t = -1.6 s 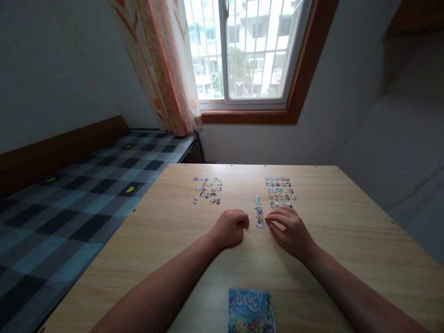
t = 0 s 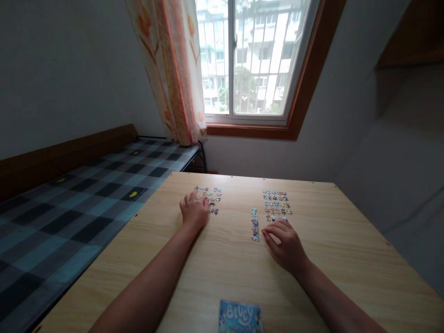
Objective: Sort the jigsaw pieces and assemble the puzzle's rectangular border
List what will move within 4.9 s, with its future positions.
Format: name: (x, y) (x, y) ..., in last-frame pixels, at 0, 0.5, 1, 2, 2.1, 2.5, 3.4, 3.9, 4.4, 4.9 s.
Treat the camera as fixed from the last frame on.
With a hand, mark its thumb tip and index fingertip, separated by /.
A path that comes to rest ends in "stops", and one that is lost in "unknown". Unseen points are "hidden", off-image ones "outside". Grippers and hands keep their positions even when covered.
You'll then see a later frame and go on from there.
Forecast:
small pink and purple jigsaw piece: hidden hidden hidden (251, 225) (254, 227) (256, 233) (257, 236) (257, 237) (257, 241) (258, 242)
left hand: (206, 200)/(206, 199) (207, 196)/(204, 196) (208, 197)/(203, 197) (252, 224)/(252, 224) (254, 230)/(257, 230) (255, 235)/(256, 231) (252, 235)/(257, 235) (254, 236)/(258, 237) (251, 235)/(259, 233) (250, 236)/(260, 239)
right hand: (265, 232)/(262, 236) (265, 232)/(263, 236) (264, 231)/(262, 235) (267, 227)/(265, 232) (267, 227)/(265, 231) (260, 236)/(258, 237) (260, 243)/(256, 245) (259, 244)/(255, 247) (267, 233)/(264, 237) (267, 232)/(265, 236)

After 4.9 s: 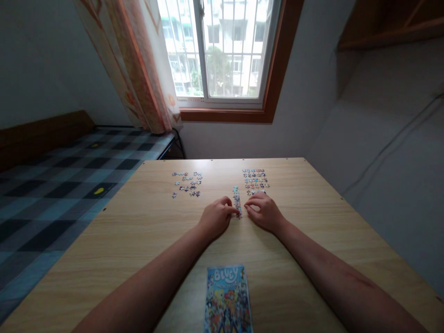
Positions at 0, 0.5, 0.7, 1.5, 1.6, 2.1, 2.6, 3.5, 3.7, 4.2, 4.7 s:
left hand: (231, 213)/(241, 214) (219, 201)/(225, 201) (217, 202)/(222, 204) (217, 206)/(221, 206) (218, 206)/(221, 206) (220, 207)/(224, 210) (224, 212)/(229, 218) (218, 203)/(214, 199) (211, 201)/(208, 198) (223, 208)/(228, 208) (225, 205)/(223, 209)

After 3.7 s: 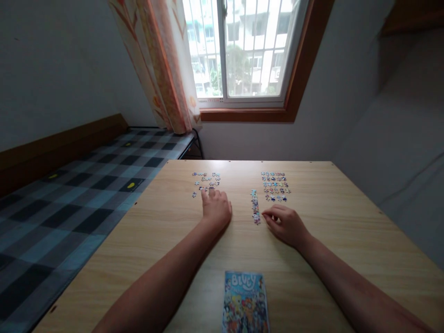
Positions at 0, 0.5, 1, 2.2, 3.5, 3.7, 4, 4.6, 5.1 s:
left hand: (229, 202)/(226, 198) (241, 210)/(246, 211) (243, 207)/(240, 211) (252, 221)/(254, 222) (258, 223)/(256, 224) (259, 221)/(258, 221) (252, 215)/(257, 217) (252, 217)/(261, 220) (254, 216)/(262, 220)

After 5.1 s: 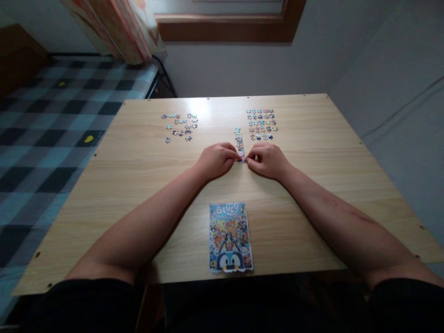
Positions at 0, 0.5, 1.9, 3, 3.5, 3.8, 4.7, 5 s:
left hand: (233, 158)/(242, 161) (228, 154)/(238, 156) (212, 151)/(220, 153) (213, 151)/(219, 153) (212, 151)/(220, 153) (218, 153)/(226, 158) (224, 158)/(234, 162) (224, 158)/(234, 162)

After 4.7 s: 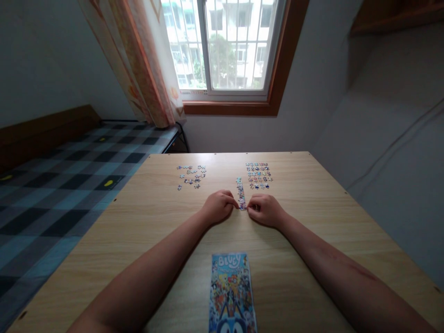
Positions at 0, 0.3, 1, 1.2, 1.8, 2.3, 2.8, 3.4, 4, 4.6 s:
left hand: (230, 204)/(240, 209) (230, 204)/(239, 209) (231, 204)/(240, 208) (231, 204)/(240, 208) (231, 204)/(240, 208) (229, 203)/(237, 207) (227, 202)/(234, 207) (228, 202)/(234, 207) (230, 208)/(232, 214) (229, 211)/(231, 216)

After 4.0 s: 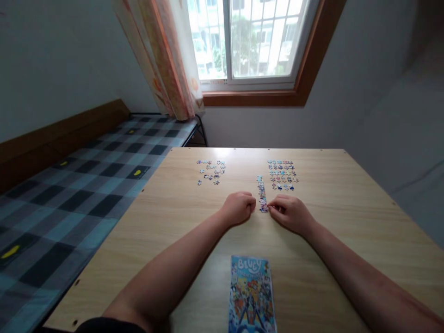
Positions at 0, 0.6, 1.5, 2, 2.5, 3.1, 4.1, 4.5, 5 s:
left hand: (249, 206)/(251, 213) (248, 209)/(251, 214) (235, 188)/(232, 176) (238, 188)/(231, 176) (241, 190)/(234, 179) (235, 187)/(222, 174) unknown

